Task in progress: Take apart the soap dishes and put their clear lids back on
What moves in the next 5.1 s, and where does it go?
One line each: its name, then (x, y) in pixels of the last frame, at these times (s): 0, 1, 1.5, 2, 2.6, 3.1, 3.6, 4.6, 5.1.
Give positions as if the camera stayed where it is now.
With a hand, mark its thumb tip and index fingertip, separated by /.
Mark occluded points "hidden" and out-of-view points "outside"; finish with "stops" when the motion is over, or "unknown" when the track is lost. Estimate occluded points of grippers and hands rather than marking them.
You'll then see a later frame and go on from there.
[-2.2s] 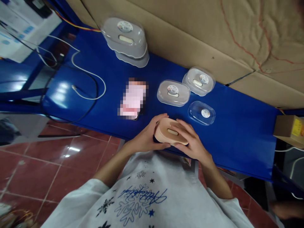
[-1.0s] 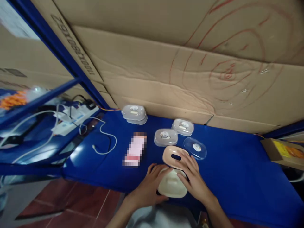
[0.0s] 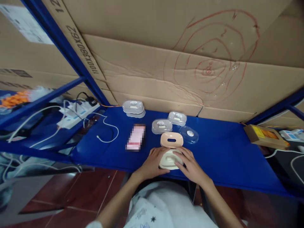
peach slotted soap dish tray: (172, 140) (172, 140) (172, 139) (169, 148) (162, 156) (164, 151) (161, 154) stops
cream soap dish base: (171, 160) (168, 160) (160, 155) (161, 158) hidden hidden hidden hidden hidden
clear lid with sticker: (189, 134) (189, 134) (189, 134) (189, 134) (189, 134) (183, 142) (162, 153) (163, 155) (162, 155)
left hand: (169, 173)/(171, 150) (166, 170)/(163, 148) (159, 165)/(148, 146) (152, 156)/(150, 145) (154, 154)/(153, 146) (155, 150)/(154, 142) (154, 150)/(156, 144) (159, 159)/(157, 144) (159, 157)/(157, 144)
right hand: (176, 164)/(172, 154) (173, 166)/(172, 155) (173, 151)/(170, 142) (176, 156)/(172, 151) (171, 162)/(166, 153) (180, 149)/(181, 136) (164, 166)/(162, 151) (166, 167)/(160, 161) (164, 167)/(160, 159)

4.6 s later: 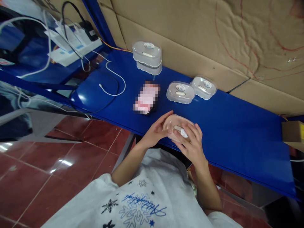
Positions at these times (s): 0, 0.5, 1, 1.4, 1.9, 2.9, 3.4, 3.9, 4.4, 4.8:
peach slotted soap dish tray: (179, 129) (179, 128) (177, 127) (177, 126) (176, 128) (216, 108) (220, 108) stops
clear lid with sticker: (180, 128) (179, 128) (178, 126) (178, 124) (177, 126) (216, 107) (221, 107) stops
grey slotted soap dish tray: (181, 94) (181, 94) (181, 94) (181, 94) (181, 94) (181, 96) (179, 123) (175, 131) (175, 125) (184, 116)
clear lid with sticker: (181, 91) (181, 91) (181, 91) (181, 91) (181, 91) (181, 94) (181, 121) (186, 104) (195, 100) (195, 100)
left hand: (172, 130)/(172, 112) (174, 128)/(173, 112) (172, 125)/(170, 113) (176, 135)/(172, 111) (176, 138)/(170, 114) (178, 110)/(187, 98) (175, 135)/(179, 108) (166, 141)/(170, 117) (170, 138)/(165, 109) (163, 144)/(169, 123)
right hand: (176, 140)/(173, 132) (174, 139)/(173, 130) (174, 139)/(174, 130) (178, 139)/(181, 126) (173, 142)/(185, 126) (210, 120)/(212, 107) (182, 133)/(182, 113) (185, 114)/(189, 100) (178, 138)/(173, 124) (184, 126)/(180, 117)

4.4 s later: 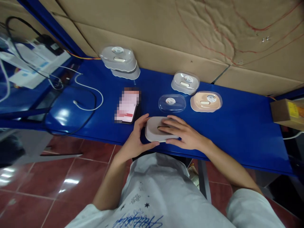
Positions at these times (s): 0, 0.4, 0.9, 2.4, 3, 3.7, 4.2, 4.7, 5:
grey slotted soap dish tray: (161, 129) (170, 117) (168, 112) (164, 133) (161, 129) (162, 132) (166, 106) (157, 84) (157, 84)
clear lid with sticker: (172, 103) (172, 103) (172, 103) (168, 101) (160, 127) (162, 130) (165, 104) (157, 81) (157, 81)
left hand: (158, 143)/(148, 114) (154, 149)/(155, 128) (157, 146)/(158, 125) (160, 144)/(160, 120) (160, 142)/(152, 113) (160, 143)/(159, 118) (158, 135)/(154, 114) (157, 133)/(158, 120) (163, 126)/(166, 114)
right hand: (166, 142)/(159, 129) (172, 127)/(167, 119) (170, 133)/(165, 127) (169, 111)/(168, 99) (172, 138)/(159, 127) (164, 143)/(158, 131) (166, 117)/(163, 101) (180, 93)/(182, 74) (179, 97)/(184, 79)

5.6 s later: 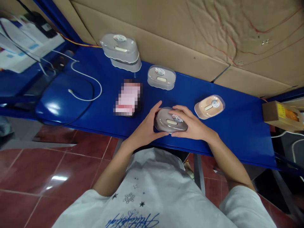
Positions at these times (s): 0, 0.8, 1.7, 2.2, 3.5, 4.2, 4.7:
grey slotted soap dish tray: (171, 121) (166, 127) (174, 107) (174, 107) (164, 122) (159, 118) (159, 117)
clear lid with sticker: (172, 119) (184, 91) (184, 91) (184, 91) (184, 91) (184, 91) (175, 102)
left hand: (169, 134)/(162, 102) (164, 139)/(158, 110) (158, 141)/(157, 119) (158, 142)/(153, 116) (154, 125)/(155, 118) (149, 116)/(150, 114) (145, 113)/(151, 113)
right hand: (172, 135)/(169, 111) (168, 142)/(162, 121) (170, 137)/(164, 126) (177, 123)/(170, 114) (172, 137)/(163, 132) (173, 123)/(165, 113) (174, 111)/(173, 96)

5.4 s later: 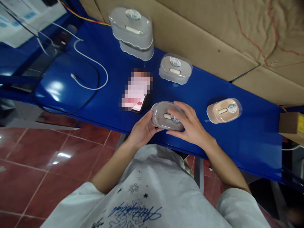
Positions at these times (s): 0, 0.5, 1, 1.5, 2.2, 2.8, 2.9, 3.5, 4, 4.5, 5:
peach slotted soap dish tray: (224, 111) (224, 111) (224, 112) (186, 132) (177, 130) (175, 131) (175, 131) (185, 119) (188, 115) (188, 115) (186, 117)
cream soap dish base: hidden hidden hidden hidden hidden hidden hidden (173, 138) (176, 138) (173, 136) (165, 134)
clear lid with sticker: (225, 110) (225, 110) (225, 111) (188, 131) (196, 112) (201, 99) stops
grey slotted soap dish tray: (169, 117) (179, 108) (207, 79) stops
clear lid with sticker: (170, 115) (181, 106) (208, 76) stops
left hand: (153, 109)/(161, 109) (157, 113)/(160, 104) (161, 118)/(165, 108) (179, 146)/(179, 119) (173, 145)/(174, 116) (171, 145)/(174, 115) (172, 144)/(174, 114) (166, 149)/(171, 124) (167, 148)/(175, 126) (153, 135)/(161, 124) (149, 125)/(163, 124)
right hand: (168, 131)/(166, 111) (179, 119)/(180, 100) (214, 108)/(224, 90) (198, 138)/(198, 117) (198, 125)/(200, 105) (175, 148)/(171, 129) (174, 146)/(170, 131) (184, 130)/(183, 118) (181, 141)/(178, 128) (174, 153)/(169, 149) (187, 131)/(185, 121)

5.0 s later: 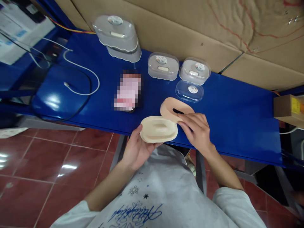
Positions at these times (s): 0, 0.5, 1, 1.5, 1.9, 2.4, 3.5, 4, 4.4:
peach slotted soap dish tray: (177, 111) (162, 121) (164, 119) (171, 117) (172, 117) (173, 118) (197, 98) (201, 95) (202, 96)
clear lid with sticker: (190, 91) (190, 91) (186, 100) (171, 114) (173, 115) (174, 114) (199, 95) (203, 93) (203, 94)
grey slotted soap dish tray: (163, 68) (163, 68) (163, 68) (163, 68) (163, 68) (163, 68) (167, 68) (167, 103) (169, 127)
clear lid with sticker: (163, 65) (163, 65) (163, 65) (163, 65) (163, 65) (163, 65) (167, 65) (168, 101) (169, 124)
left hand: (141, 122)/(156, 120) (147, 114)/(160, 114) (145, 112)/(157, 111) (153, 107)/(171, 109) (154, 107)/(173, 109) (153, 105)/(172, 109) (174, 85)/(174, 62) (165, 113)/(173, 95) (166, 139)/(167, 115)
right hand: (179, 125)/(175, 114) (172, 134)/(162, 125) (184, 111)/(187, 96) (178, 130)/(175, 113) (178, 130)/(176, 112) (178, 130)/(178, 110) (203, 106)/(200, 92) (200, 108)/(200, 93) (175, 138)/(170, 116)

